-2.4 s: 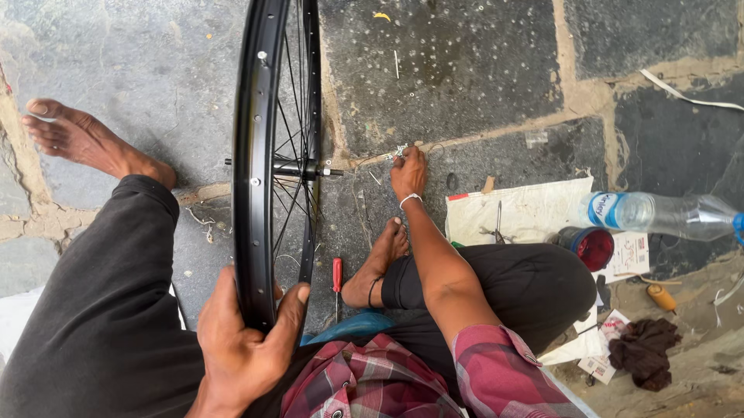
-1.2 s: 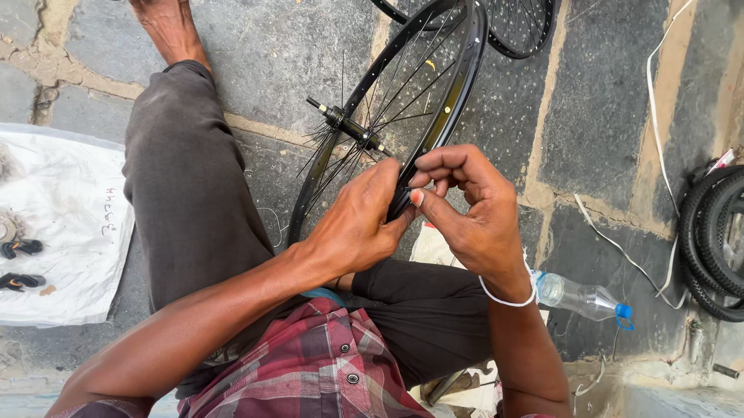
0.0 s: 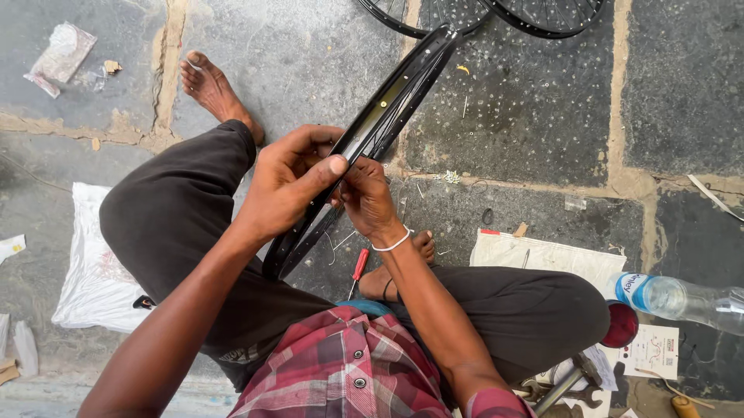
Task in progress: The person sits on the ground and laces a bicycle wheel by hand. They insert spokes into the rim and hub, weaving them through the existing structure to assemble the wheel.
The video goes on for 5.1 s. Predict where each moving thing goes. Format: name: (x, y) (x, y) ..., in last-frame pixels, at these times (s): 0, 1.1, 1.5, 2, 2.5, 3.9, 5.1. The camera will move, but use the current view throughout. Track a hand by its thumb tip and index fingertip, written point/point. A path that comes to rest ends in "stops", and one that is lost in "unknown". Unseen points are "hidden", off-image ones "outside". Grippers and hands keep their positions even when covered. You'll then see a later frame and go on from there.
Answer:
black spoked bicycle wheel: (363, 145) (366, 148) (370, 141) (370, 143) (371, 153) (369, 151) (379, 123)
left hand: (339, 162)/(346, 140) (321, 131)/(347, 146) (310, 173)/(313, 191) (290, 205)/(288, 201) (281, 219)/(272, 230) (283, 216)/(283, 234) (358, 142)/(356, 104)
right hand: (349, 162)/(337, 174) (348, 161)/(334, 173) (404, 154)/(410, 147) (398, 166)/(398, 166) (383, 187)/(381, 187) (427, 121)/(432, 125) (368, 171)/(349, 134)

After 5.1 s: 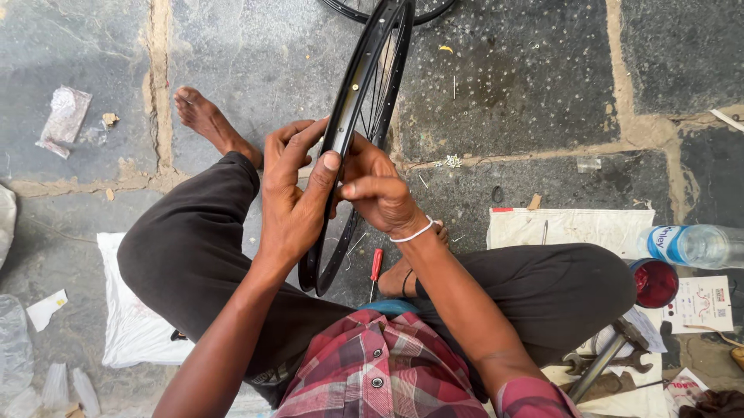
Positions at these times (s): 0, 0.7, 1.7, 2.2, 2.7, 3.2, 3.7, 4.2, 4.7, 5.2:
black spoked bicycle wheel: (355, 134) (364, 137) (350, 126) (347, 132) (349, 130) (377, 130) (354, 135) (355, 125) (343, 100) (326, 81)
left hand: (335, 158)/(328, 120) (360, 187)/(325, 188) (334, 140)/(325, 137) (327, 139)/(318, 137) (324, 138)/(317, 139) (284, 98)/(293, 98) (331, 84)/(331, 83) (354, 174)/(328, 154) (350, 178)/(324, 164) (356, 160)/(325, 120)
right hand: (354, 183)/(330, 149) (353, 166)/(355, 163) (292, 46)/(319, 54) (284, 47)/(312, 57) (286, 50)/(307, 52) (299, 84)/(320, 77) (293, 110)/(308, 103) unknown

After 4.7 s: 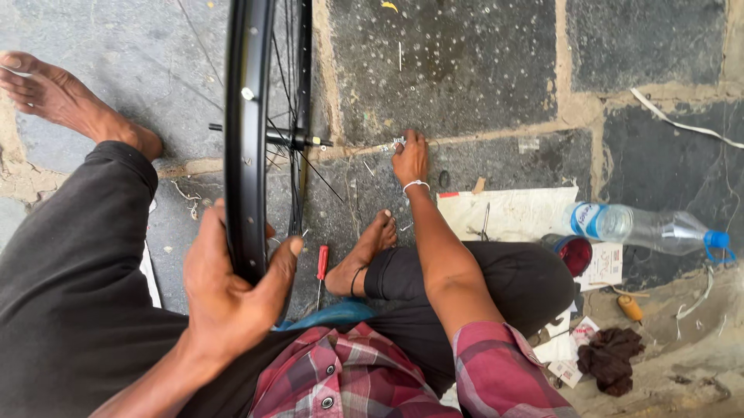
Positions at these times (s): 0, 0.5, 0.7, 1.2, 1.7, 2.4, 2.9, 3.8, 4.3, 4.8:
black spoked bicycle wheel: (273, 137) (246, 119) (257, 138) (277, 185) (232, 181) (257, 170) (264, 182) (259, 186) (255, 190) (255, 197)
left hand: (295, 241)/(258, 229) (302, 226)/(252, 176) (311, 220)/(275, 176) (335, 245)/(306, 190) (134, 298)/(167, 276) (161, 326)/(186, 296) (157, 325)/(186, 299) (170, 331)/(190, 301) (183, 319)/(192, 297) (204, 318)/(207, 299)
right hand: (399, 148)/(404, 137) (386, 128)/(392, 127) (376, 74)/(371, 75) (289, 240)/(238, 207) (342, 131)/(341, 127) (328, 143)/(326, 137) (339, 94)/(336, 78) (369, 37)/(363, 31) (366, 40)/(353, 36) (354, 56)/(337, 41)

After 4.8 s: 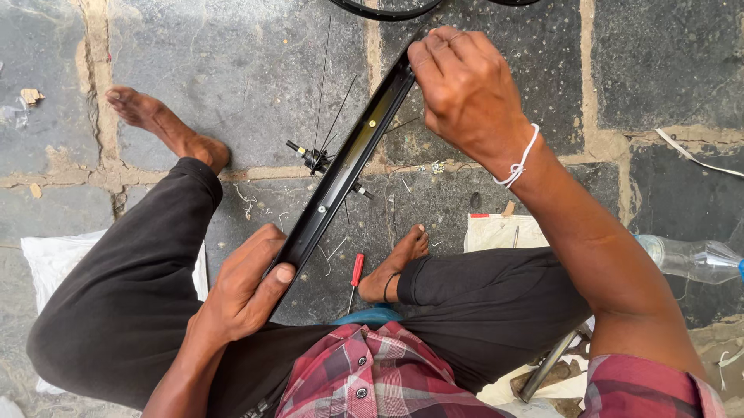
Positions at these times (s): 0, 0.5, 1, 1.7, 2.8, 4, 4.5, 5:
black spoked bicycle wheel: (343, 174) (334, 179) (327, 175) (337, 175) (324, 175) (343, 191) (352, 191) (359, 194)
left hand: (292, 273)/(291, 262) (281, 264)/(279, 251) (252, 279)/(257, 266) (262, 290)/(267, 277) (266, 262)/(274, 262) (237, 267)/(239, 275) (253, 267)/(239, 244) (274, 272)/(265, 235)
right hand: (434, 64)/(422, 51) (444, 75)/(441, 68) (363, 169)/(365, 164) (387, 137)/(389, 136) (423, 136)/(403, 143) (275, 237)/(286, 248) (283, 257)/(271, 266) (285, 269)/(269, 254)

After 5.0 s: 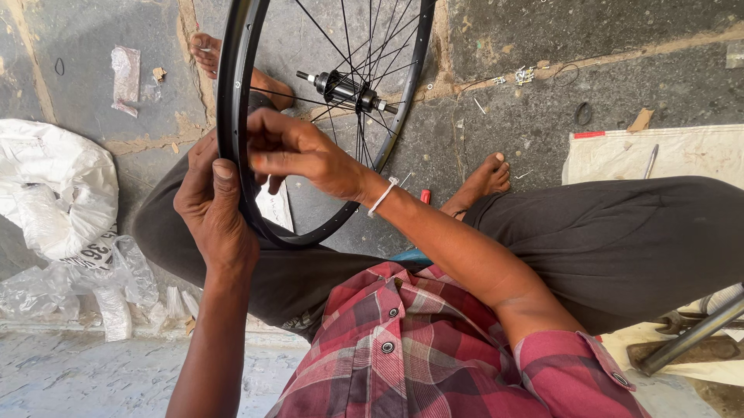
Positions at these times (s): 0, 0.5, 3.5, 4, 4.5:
black spoked bicycle wheel: (331, 91) (329, 89) outside outside (318, 30)
right hand: (253, 168)/(244, 155) (259, 176)/(241, 148) (379, 132)/(373, 151) (446, 132)/(438, 135) (416, 65)/(419, 61)

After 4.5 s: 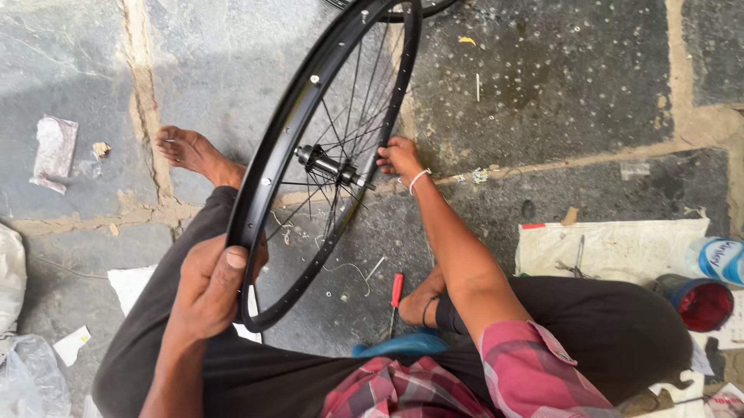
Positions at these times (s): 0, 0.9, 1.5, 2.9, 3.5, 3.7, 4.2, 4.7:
black spoked bicycle wheel: (325, 165) (321, 174) (331, 203) (336, 214) (329, 196) (353, 162) (367, 152) (356, 165)
left hand: (233, 253)/(252, 270) (244, 247)/(265, 273) (209, 307)/(213, 285) (215, 317)/(218, 296) (303, 293)/(274, 262) (352, 263)/(321, 228) (373, 253)/(343, 209) (366, 254)/(340, 219)
right hand: (381, 149)/(383, 146) (436, 97)/(434, 94) (263, 247)/(275, 257) (262, 261)/(282, 270) (376, 184)/(374, 181) (320, 218)/(320, 201) (307, 113)/(304, 107) (373, 183)/(390, 166)

